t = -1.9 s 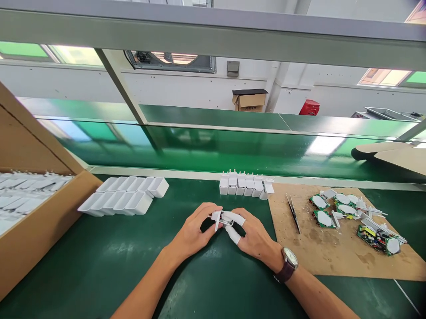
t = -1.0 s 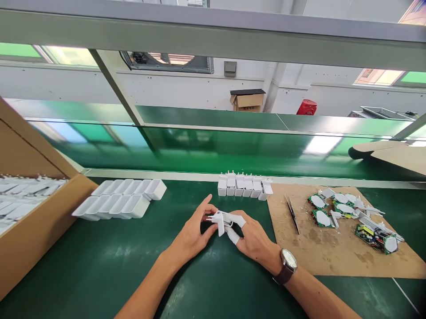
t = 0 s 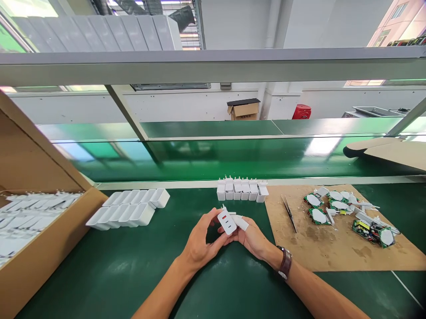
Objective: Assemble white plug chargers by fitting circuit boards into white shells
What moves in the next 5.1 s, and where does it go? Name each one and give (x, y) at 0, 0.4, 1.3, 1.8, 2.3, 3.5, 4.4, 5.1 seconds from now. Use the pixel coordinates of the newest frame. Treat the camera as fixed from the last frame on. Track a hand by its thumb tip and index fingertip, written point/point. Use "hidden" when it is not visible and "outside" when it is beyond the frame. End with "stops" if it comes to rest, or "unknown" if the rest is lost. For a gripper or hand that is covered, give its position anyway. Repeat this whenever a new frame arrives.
left hand: (225, 231)/(218, 210) (229, 237)/(212, 202) (223, 241)/(202, 197) (227, 233)/(211, 202) (227, 234)/(215, 210) (228, 235)/(219, 208) (233, 241)/(209, 198) (226, 232)/(214, 208)
right hand: (232, 216)/(221, 223) (231, 224)/(225, 214) (234, 229)/(223, 223) (232, 217)/(227, 213) (233, 215)/(225, 221) (234, 213)/(228, 214) (232, 224)/(226, 216) (230, 218)/(222, 222)

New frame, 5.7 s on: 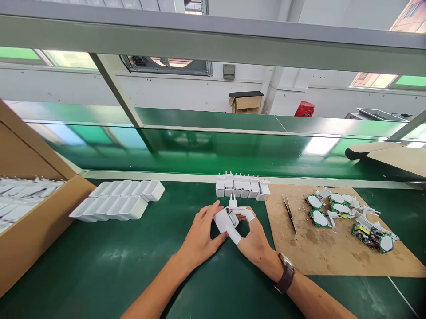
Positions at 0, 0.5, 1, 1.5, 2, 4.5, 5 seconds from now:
white plug charger: (226, 218) (221, 225) (224, 231) (223, 234) (218, 226) (211, 188) (211, 188)
white charger shell: (154, 190) (154, 190) (154, 190) (154, 190) (154, 190) (154, 190) (204, 208)
circuit board with plug: (320, 219) (320, 219) (320, 219) (320, 219) (320, 219) (323, 219) (333, 221)
left hand: (223, 231)/(222, 203) (217, 234)/(215, 207) (221, 241)/(229, 235) (221, 242)/(227, 240) (218, 233)/(214, 229) unknown
right hand: (228, 226)/(230, 213) (221, 246)/(226, 205) (217, 256)/(222, 206) (217, 255)/(221, 209) (215, 255)/(221, 209) (333, 226)/(328, 222) (336, 227)/(327, 225)

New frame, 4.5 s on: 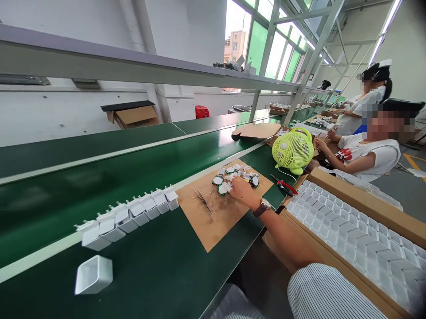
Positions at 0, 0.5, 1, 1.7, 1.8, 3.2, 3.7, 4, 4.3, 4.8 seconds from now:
white charger shell: (94, 275) (96, 271) (105, 273) (108, 276) (108, 276) (114, 265) (116, 266) stops
circuit board with plug: (224, 188) (228, 185) (160, 247) (144, 250) (141, 250) (120, 252) stops
right hand: (231, 189)/(228, 188) (231, 188)/(227, 190) (158, 231)/(155, 238) (162, 250)/(139, 234) (158, 254)/(134, 236) (146, 252)/(115, 238) (146, 253)/(115, 246) (145, 253)/(114, 244) (147, 250)/(115, 240) (147, 251)/(114, 245)

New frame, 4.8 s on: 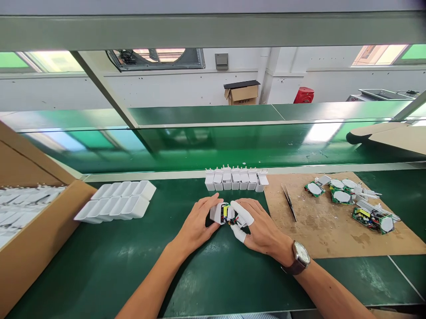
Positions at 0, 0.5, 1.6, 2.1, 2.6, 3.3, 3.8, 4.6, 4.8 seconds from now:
white charger shell: (216, 213) (224, 216) (227, 209) (224, 210) (226, 212) (224, 215) (225, 210) (225, 216) (225, 217)
left hand: (217, 218)/(221, 200) (223, 227)/(223, 197) (222, 224)/(205, 187) (215, 213)/(218, 199) (215, 213)/(217, 203) (227, 227)/(216, 197) (225, 224)/(215, 195) (226, 223)/(226, 221) (225, 225)/(225, 224)
right hand: (240, 221)/(228, 203) (239, 218)/(236, 200) (233, 219)/(221, 214) (230, 219)/(223, 212) (230, 218)/(225, 207) (229, 210)/(221, 214) (231, 212)/(228, 204) (223, 234)/(223, 201) (223, 234)/(224, 200)

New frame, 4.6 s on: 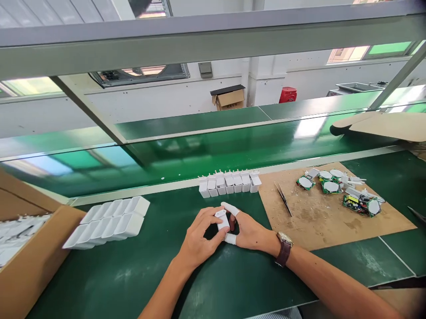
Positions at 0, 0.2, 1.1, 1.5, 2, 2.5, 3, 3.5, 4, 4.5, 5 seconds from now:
white charger shell: (222, 221) (222, 222) (194, 193) stops
white charger shell: (131, 225) (131, 225) (131, 225) (131, 225) (173, 216) (207, 215) (211, 215) (209, 216) (209, 218) (212, 218) (209, 217)
circuit board with plug: (306, 183) (306, 183) (306, 183) (306, 183) (306, 183) (306, 183) (298, 185) (228, 216) (226, 214) (217, 218) (218, 217)
left hand: (224, 227)/(222, 225) (223, 230)/(222, 229) (194, 195)/(193, 190) (180, 200)/(178, 189) (174, 220)/(171, 226) (217, 223)/(210, 218) (216, 225)/(212, 218) (213, 226)/(208, 204) (212, 230)/(205, 201) (213, 226)/(208, 201) (209, 223)/(208, 202)
right hand: (222, 239)/(219, 206) (222, 240)/(220, 205) (225, 234)/(218, 209) (227, 232)/(218, 210) (225, 236)/(216, 218) (291, 200)/(286, 191) (293, 182)/(286, 180) (225, 221)/(222, 204) (235, 219)/(223, 201) (228, 229)/(220, 217) (229, 227)/(218, 214)

